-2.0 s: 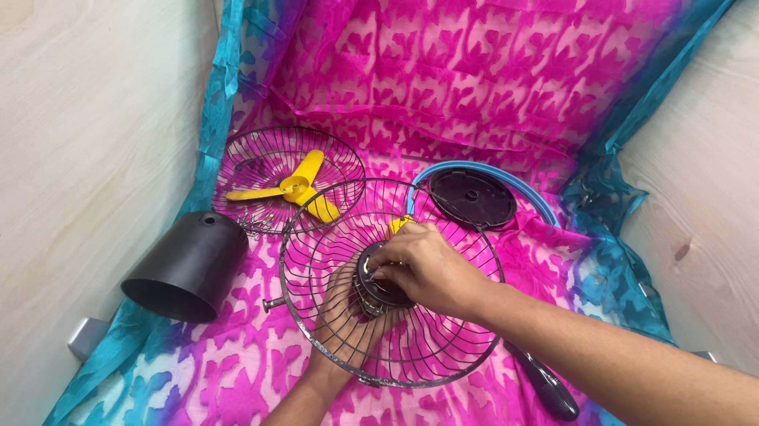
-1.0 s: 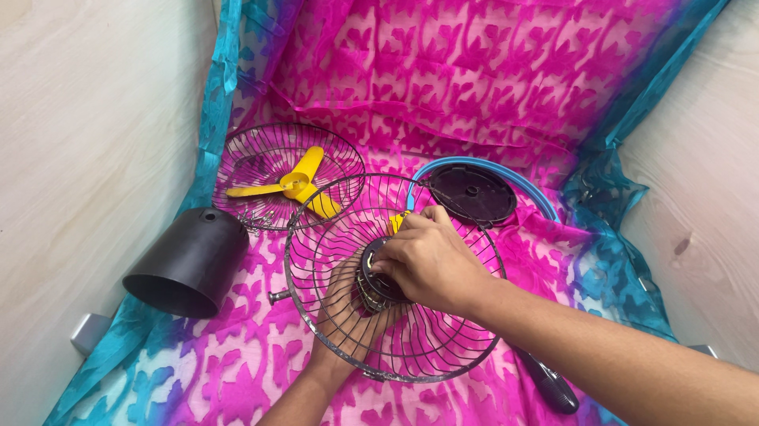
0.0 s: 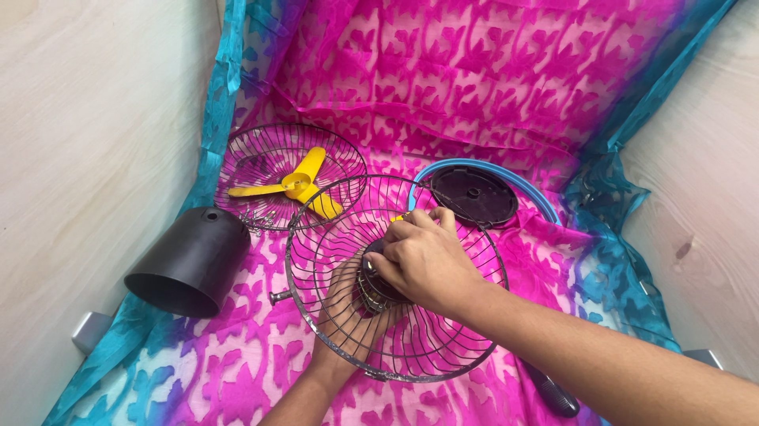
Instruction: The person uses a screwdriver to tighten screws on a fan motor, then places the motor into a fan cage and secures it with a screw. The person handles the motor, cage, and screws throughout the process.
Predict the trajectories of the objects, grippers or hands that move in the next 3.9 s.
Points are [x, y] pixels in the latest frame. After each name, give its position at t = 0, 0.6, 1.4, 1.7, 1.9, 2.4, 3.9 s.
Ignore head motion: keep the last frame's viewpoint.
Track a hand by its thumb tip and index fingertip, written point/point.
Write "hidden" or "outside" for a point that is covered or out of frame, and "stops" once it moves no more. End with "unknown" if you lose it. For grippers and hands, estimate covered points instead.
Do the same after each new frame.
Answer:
right hand: [373, 260]/[394, 264] [368, 258]/[398, 275] [374, 272]/[378, 266] [393, 274]/[381, 269] [394, 272]/[383, 263] [387, 271]/[380, 265] [374, 266]/[396, 270]

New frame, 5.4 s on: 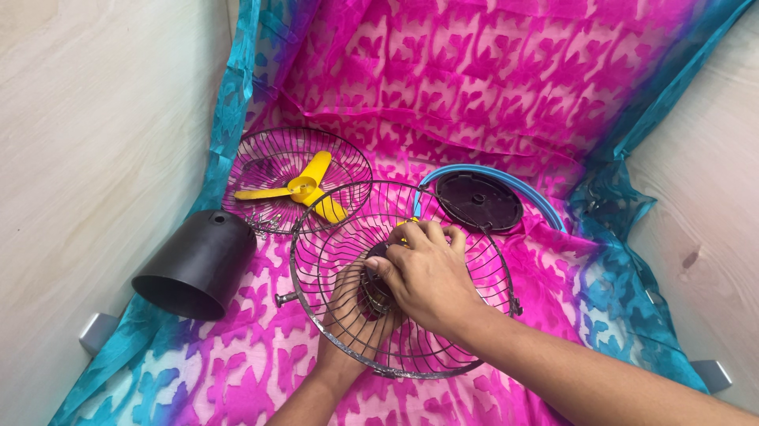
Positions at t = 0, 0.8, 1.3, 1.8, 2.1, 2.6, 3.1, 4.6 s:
right hand: [372, 263]/[394, 267] [380, 270]/[392, 267] [378, 265]/[394, 269] [374, 261]/[394, 271] [375, 264]/[394, 277] [376, 258]/[404, 276] [370, 278]/[391, 255] [367, 272]/[403, 264]

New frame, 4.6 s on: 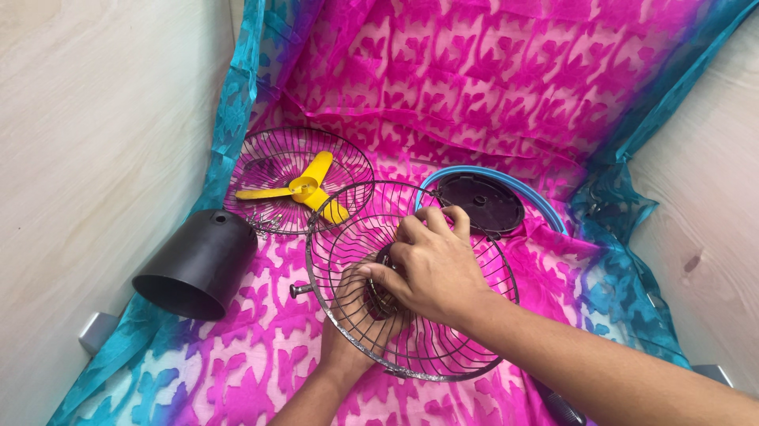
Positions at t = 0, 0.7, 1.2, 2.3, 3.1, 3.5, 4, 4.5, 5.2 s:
fan motor with black wire cage: [406, 282] [406, 282] [401, 278] [405, 279] [419, 277] [418, 280] [414, 285] [392, 274] [443, 268]
left hand: [414, 306]/[381, 265] [415, 308]/[380, 260] [412, 300]/[379, 256] [416, 308]/[379, 259] [418, 306]/[392, 259] [416, 306]/[393, 260] [409, 315]/[386, 260] [348, 307]/[332, 250] [273, 268]/[247, 233]
right hand: [369, 273]/[404, 265] [374, 267]/[405, 271] [380, 270]/[399, 273] [382, 265]/[398, 262] [402, 258]/[417, 256] [408, 264]/[418, 261] [392, 270]/[419, 276] [363, 221]/[389, 201] [277, 266]/[280, 244]

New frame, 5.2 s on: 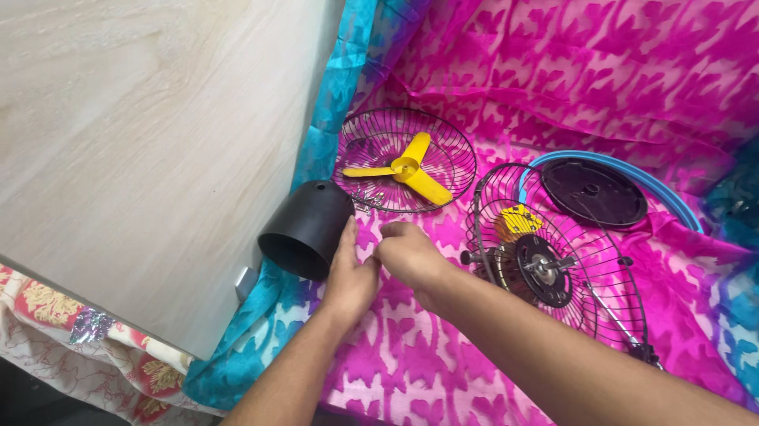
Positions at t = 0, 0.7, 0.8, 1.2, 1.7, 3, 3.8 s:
pile of small silver screws: [369, 194] [369, 194] [369, 194] [369, 187] hidden [401, 263] [401, 263]
left hand: [375, 253]/[351, 218] [365, 210]/[368, 204] [368, 210]/[368, 203] [384, 196]/[375, 192] [379, 198]/[377, 195] [396, 293]/[397, 270] [388, 270]/[384, 242]
right hand: [381, 252]/[381, 231] [368, 232]/[380, 198] [367, 237]/[378, 194] [377, 237]/[379, 200] [375, 240]/[384, 210] [423, 275]/[432, 261] [421, 284]/[420, 276]

